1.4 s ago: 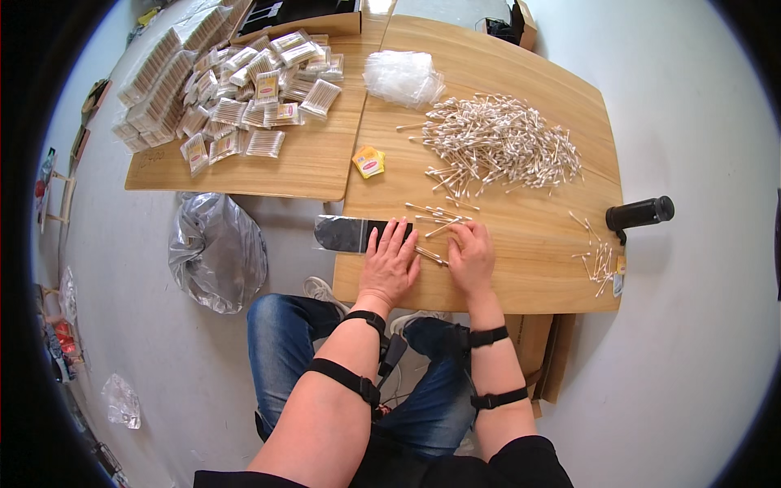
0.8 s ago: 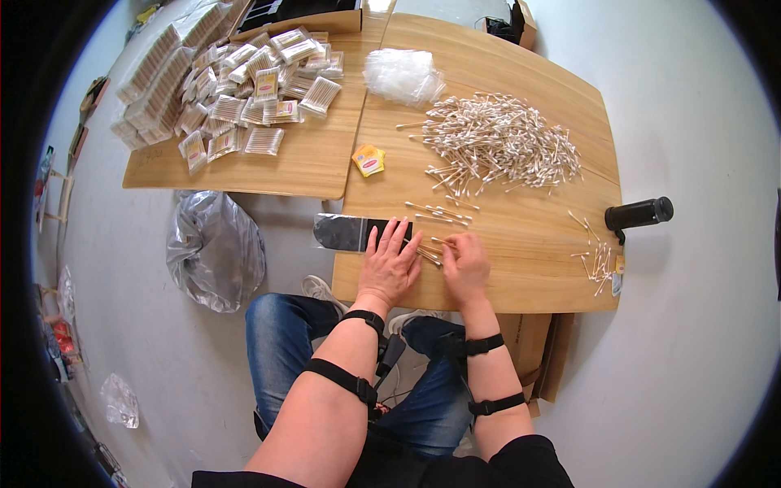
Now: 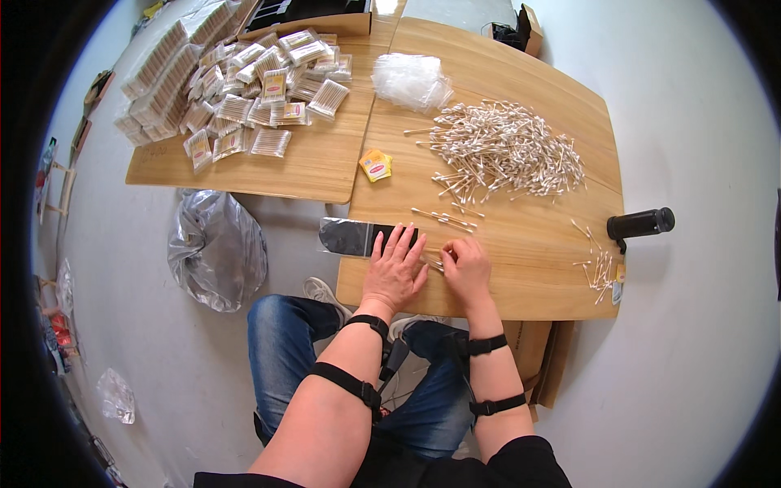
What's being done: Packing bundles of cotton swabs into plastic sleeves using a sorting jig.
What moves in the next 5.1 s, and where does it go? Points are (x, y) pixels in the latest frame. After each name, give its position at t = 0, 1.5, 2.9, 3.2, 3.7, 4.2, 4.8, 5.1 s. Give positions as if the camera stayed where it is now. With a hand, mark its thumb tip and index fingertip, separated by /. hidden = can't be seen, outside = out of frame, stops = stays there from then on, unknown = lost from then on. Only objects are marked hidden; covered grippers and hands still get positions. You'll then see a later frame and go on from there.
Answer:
right hand: (444, 253)/(448, 247) (450, 241)/(454, 236) (460, 216)/(466, 217) (448, 239)/(452, 235) (448, 227)/(451, 226) (448, 268)/(461, 242) (428, 273)/(441, 239) (426, 272)/(439, 238)

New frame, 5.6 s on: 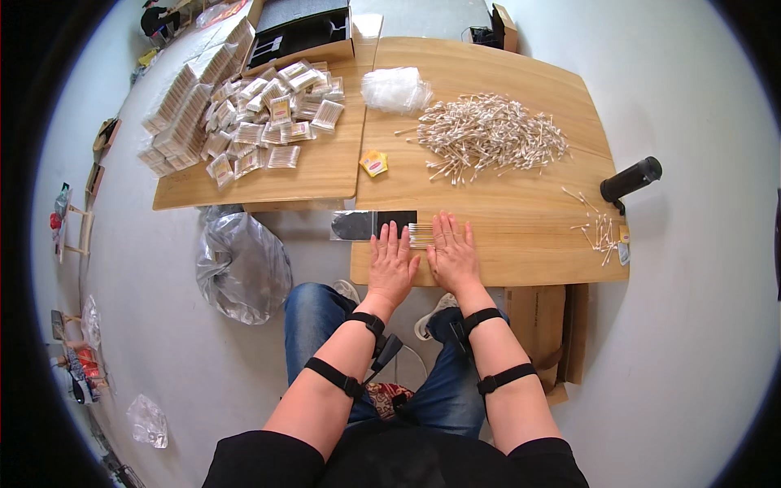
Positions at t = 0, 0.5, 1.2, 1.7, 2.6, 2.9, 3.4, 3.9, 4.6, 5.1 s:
bunch of cotton swabs: (421, 235) (418, 238) (421, 237) (422, 239) (416, 236) (410, 233) hidden hidden (375, 222) (365, 225)

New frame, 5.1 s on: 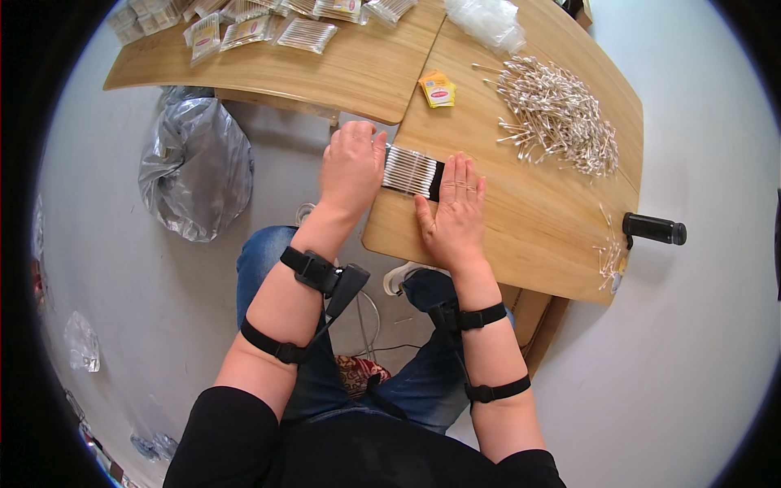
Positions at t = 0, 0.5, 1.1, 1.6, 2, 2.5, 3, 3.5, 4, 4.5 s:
clear plastic sleeve: (388, 163) (392, 168) (398, 172) (403, 171) (399, 174) (400, 172) (401, 172) (403, 173) (402, 169) (390, 167)
yellow label card: (439, 91) (439, 91) (444, 95) (473, 92) (471, 112) (432, 178) (408, 176) stops
left hand: (383, 136)/(372, 132) (393, 140)/(378, 141) (402, 148)/(383, 142) stops
right hand: (418, 196)/(452, 158) (439, 131)/(464, 119) (451, 97)/(463, 110) (474, 98)/(471, 101) (476, 118)/(479, 113) (445, 177)/(445, 174) (421, 171)/(424, 168) (452, 180)/(465, 167) (459, 192)/(483, 171) (470, 195)/(483, 177)

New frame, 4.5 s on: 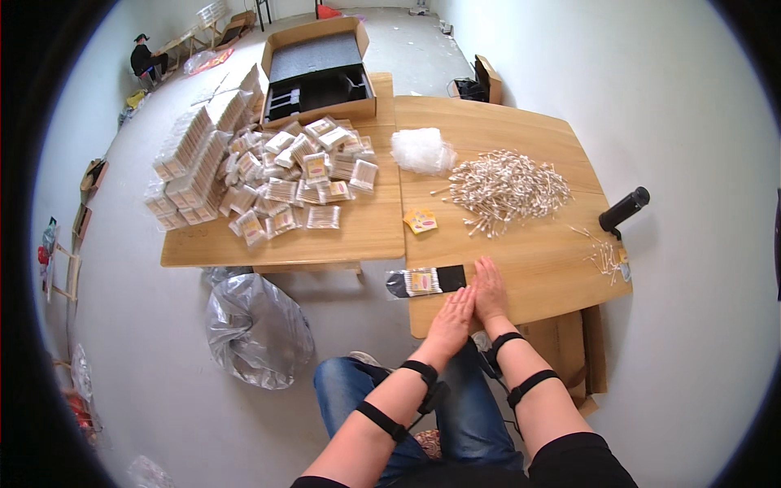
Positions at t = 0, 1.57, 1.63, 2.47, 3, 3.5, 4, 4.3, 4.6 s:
bunch of cotton swabs: hidden hidden hidden hidden hidden (483, 229) (505, 258) (500, 269) (495, 286)
left hand: (465, 317)/(472, 289) (450, 312)/(448, 287) (451, 312)/(447, 289) (475, 288)/(472, 268) (478, 291)/(473, 270) (479, 291)/(479, 273) (476, 291)/(478, 276) stops
right hand: (474, 279)/(476, 262) (504, 273)/(512, 256) (504, 274)/(511, 257) (510, 279)/(515, 263) (514, 279)/(518, 264) (478, 255)/(477, 237) (512, 272)/(519, 260) (510, 281)/(515, 277) (505, 291)/(508, 289)

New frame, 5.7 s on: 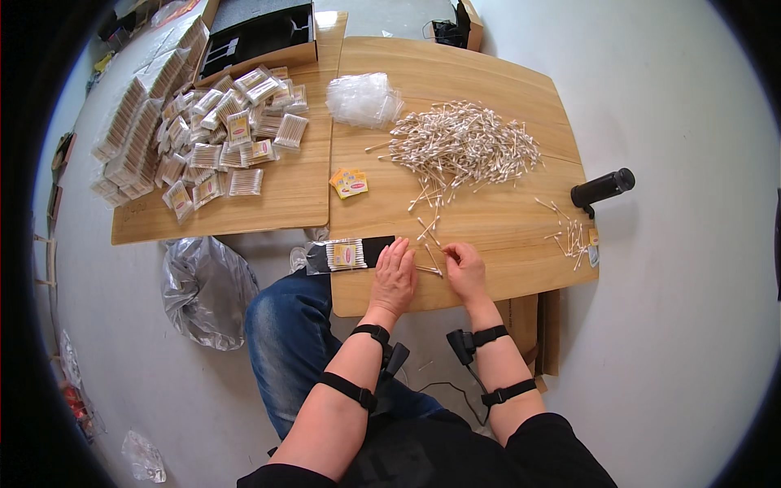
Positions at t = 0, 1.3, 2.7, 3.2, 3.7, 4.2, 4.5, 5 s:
right hand: (446, 256)/(447, 253) (430, 248)/(433, 246) (430, 260)/(433, 259) (430, 253)/(433, 251) (429, 254)/(432, 254) (408, 209)/(418, 201) (427, 234)/(430, 228) (434, 244)/(433, 242)

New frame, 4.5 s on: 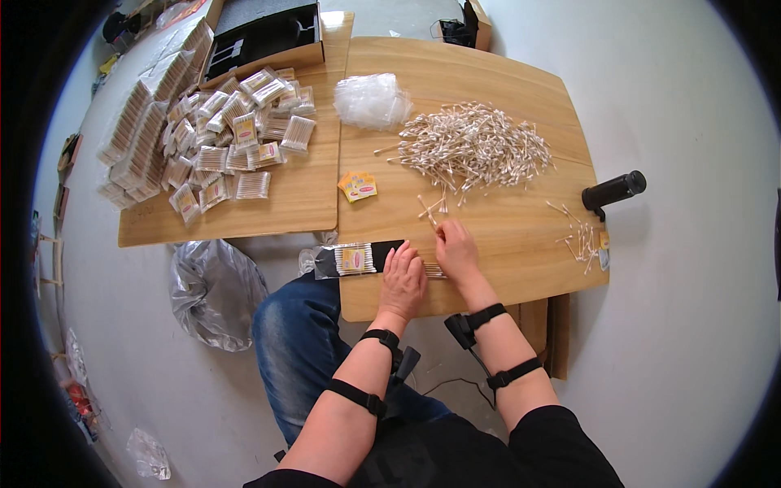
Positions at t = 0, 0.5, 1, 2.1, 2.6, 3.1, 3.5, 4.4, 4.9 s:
left hand: (422, 267)/(421, 259) (421, 266)/(420, 247) (425, 267)/(417, 242) (422, 266)/(414, 240) (422, 266)/(413, 239) (422, 266)/(418, 243) (426, 267)/(420, 244) (421, 265)/(415, 241) (418, 265)/(413, 240)
right hand: (436, 237)/(439, 231) (444, 247)/(443, 245) (431, 249)/(439, 241) (445, 250)/(448, 241) (447, 245)/(447, 242) (434, 245)/(434, 241) (438, 247)/(442, 244) (435, 233)/(438, 232) (429, 232)/(421, 233)

